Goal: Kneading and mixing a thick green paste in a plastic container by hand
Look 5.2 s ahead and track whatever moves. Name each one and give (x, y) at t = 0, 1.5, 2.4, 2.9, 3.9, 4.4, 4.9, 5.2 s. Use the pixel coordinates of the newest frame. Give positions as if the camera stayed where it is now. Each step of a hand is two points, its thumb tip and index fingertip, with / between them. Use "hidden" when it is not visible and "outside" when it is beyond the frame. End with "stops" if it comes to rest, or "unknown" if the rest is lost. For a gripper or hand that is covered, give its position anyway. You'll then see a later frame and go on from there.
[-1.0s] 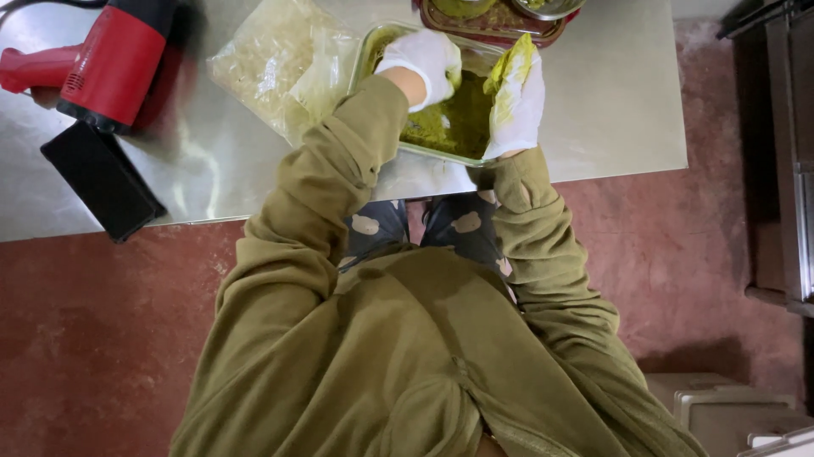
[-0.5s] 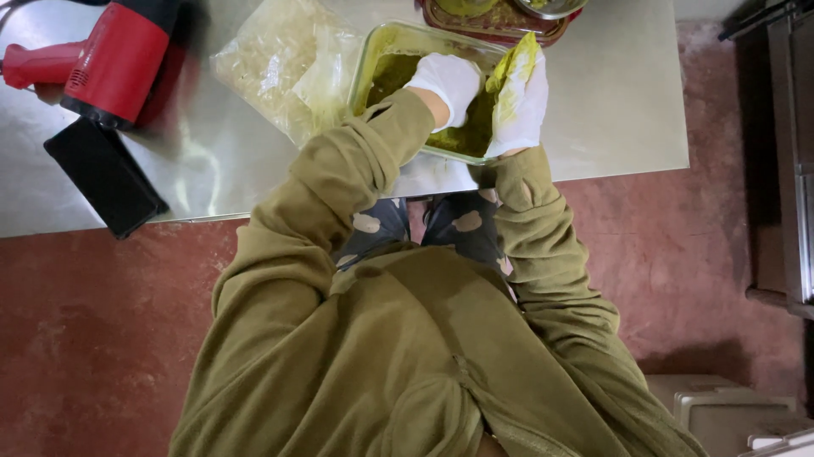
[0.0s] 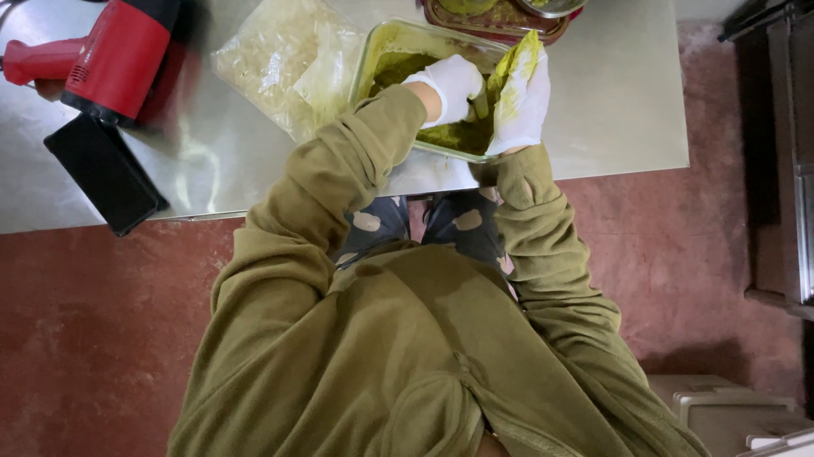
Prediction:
left hand: (459, 108)/(456, 105) (470, 128)/(470, 122) (451, 67)/(451, 50) (453, 77)/(451, 59) (461, 66)/(456, 51) (462, 76)/(461, 59) (456, 78)/(453, 69) (455, 81)/(446, 74)
right hand: (531, 48)/(514, 39) (533, 45)/(518, 32) (506, 52)/(493, 51) (479, 73)/(476, 53) (477, 58)/(472, 47) (482, 51)/(469, 60) (476, 56)/(466, 52) (474, 58)/(463, 60)

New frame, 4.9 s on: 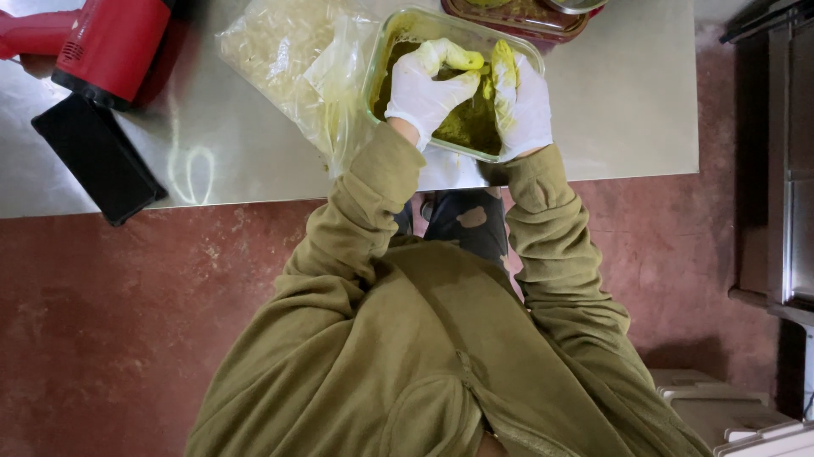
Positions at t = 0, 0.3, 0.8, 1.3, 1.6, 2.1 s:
left hand: (475, 77)/(473, 68) (473, 81)/(466, 73) (472, 80)/(460, 69) (480, 81)/(473, 71) (481, 87)/(478, 73) (477, 75)/(479, 42)
right hand: (500, 57)/(486, 51) (497, 59)/(482, 59) (492, 67)/(487, 64) (491, 69)/(487, 60) (489, 73)/(480, 58) (497, 59)/(488, 52)

